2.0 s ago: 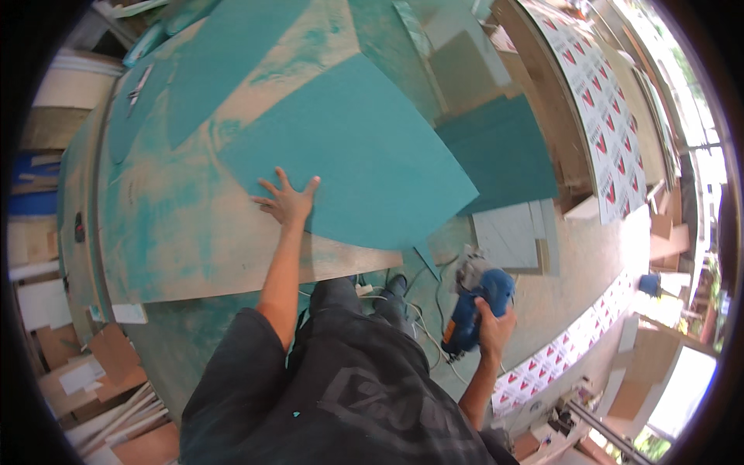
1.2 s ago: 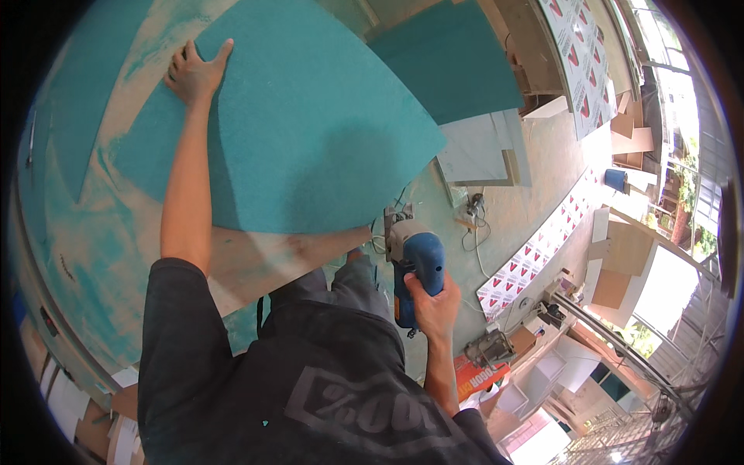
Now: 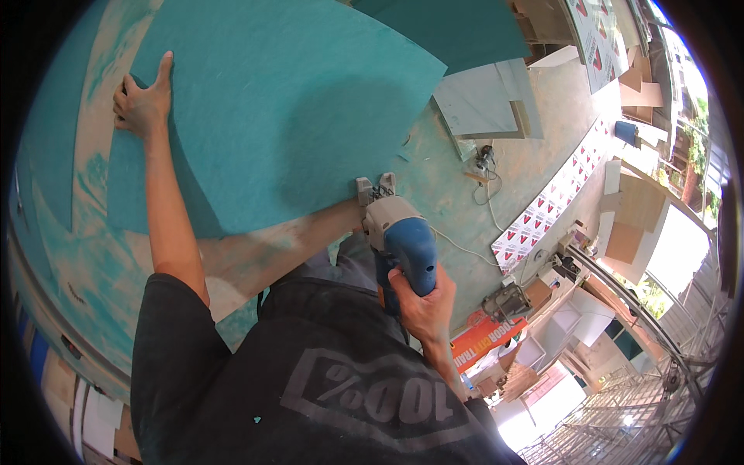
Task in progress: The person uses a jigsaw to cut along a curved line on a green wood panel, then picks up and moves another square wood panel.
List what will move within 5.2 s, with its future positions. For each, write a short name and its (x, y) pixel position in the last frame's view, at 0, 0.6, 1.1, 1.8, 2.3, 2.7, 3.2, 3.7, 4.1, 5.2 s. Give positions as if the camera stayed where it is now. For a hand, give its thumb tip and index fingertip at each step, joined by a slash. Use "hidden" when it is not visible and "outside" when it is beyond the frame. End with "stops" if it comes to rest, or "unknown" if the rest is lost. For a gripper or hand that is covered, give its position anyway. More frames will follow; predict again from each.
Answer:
blue and grey jigsaw: (399, 242) (393, 243) (393, 244) (401, 239) (403, 233) (404, 227) (405, 221) (408, 220) (409, 213) (411, 187)
large green wood panel: (270, 113) (271, 122) (278, 131) (273, 133) (272, 136) (267, 134) (262, 131) (270, 131) (267, 128) (259, 119)
left hand: (174, 59)/(127, 74) (173, 52)/(126, 67) outside outside outside outside outside outside stops
right hand: (396, 273)/(405, 262) (387, 275)/(399, 267) (390, 271)/(394, 272) (398, 265)/(401, 270) (401, 260)/(405, 264) (404, 256)/(407, 260) (405, 248)/(410, 254) (407, 252)/(415, 240) (409, 244)/(412, 240) (411, 220)/(418, 213)

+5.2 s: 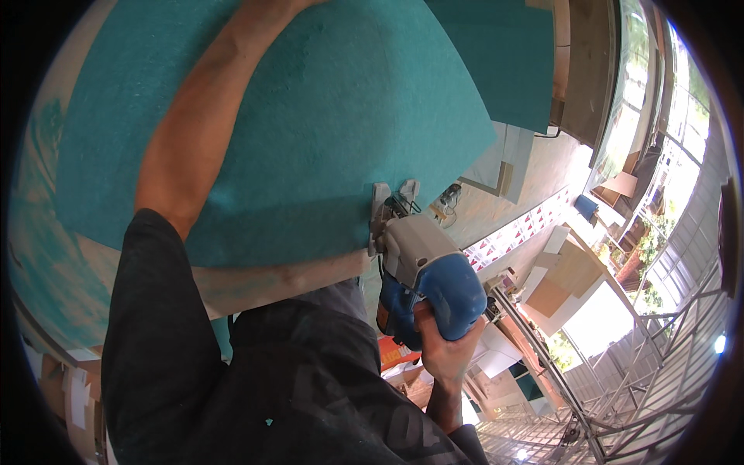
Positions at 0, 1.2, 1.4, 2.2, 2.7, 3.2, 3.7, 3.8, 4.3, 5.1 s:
blue and grey jigsaw: (428, 272) (436, 248) (437, 244) (437, 236) (435, 232) (436, 227) (437, 222) (437, 220) (438, 214) (439, 200)
large green wood panel: (281, 122) (273, 110) (272, 109) (268, 109) (268, 105) (264, 107) (264, 107) (264, 106) (261, 108) (259, 110)
right hand: (419, 306)/(427, 300) (432, 284)/(437, 279) (431, 283)/(435, 280) (433, 276)/(441, 266) (431, 272)/(441, 266) (431, 270)/(441, 259) (433, 267)/(447, 253) (433, 266)/(447, 251) (432, 260)/(449, 245) (436, 247)/(446, 237)

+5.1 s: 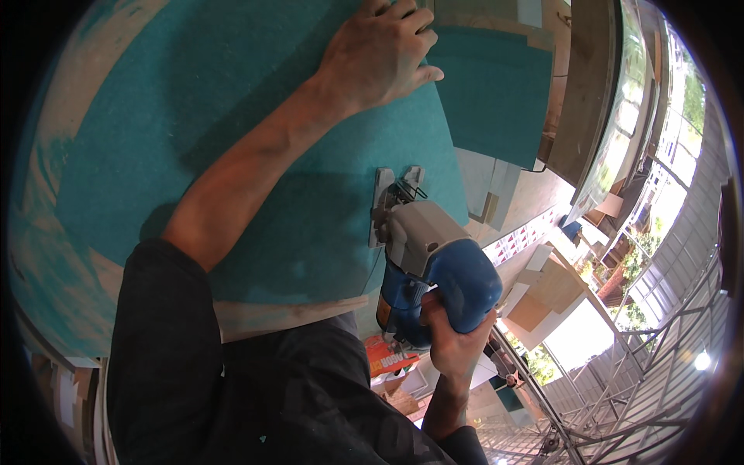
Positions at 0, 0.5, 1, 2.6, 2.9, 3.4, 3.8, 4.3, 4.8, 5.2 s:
blue and grey jigsaw: (435, 260) (420, 283) (418, 287) (422, 287) (423, 286) (425, 281) (425, 278) (430, 271) (434, 264) (436, 261)
large green wood panel: (286, 169) (275, 149) (288, 169) (284, 176) (280, 177) (280, 173) (281, 169) (277, 167) stops
left hand: (434, 72)/(421, 43) (434, 106)/(421, 81) outside outside outside outside outside outside outside outside
right hand: (430, 298)/(438, 289) (417, 313)/(418, 307) (411, 316)/(416, 313) (414, 325)/(425, 308) (419, 323)/(427, 308) (420, 317)/(423, 310) (420, 315)/(425, 306) (426, 310)/(433, 298) (432, 306)/(440, 292) (433, 303)/(440, 290)

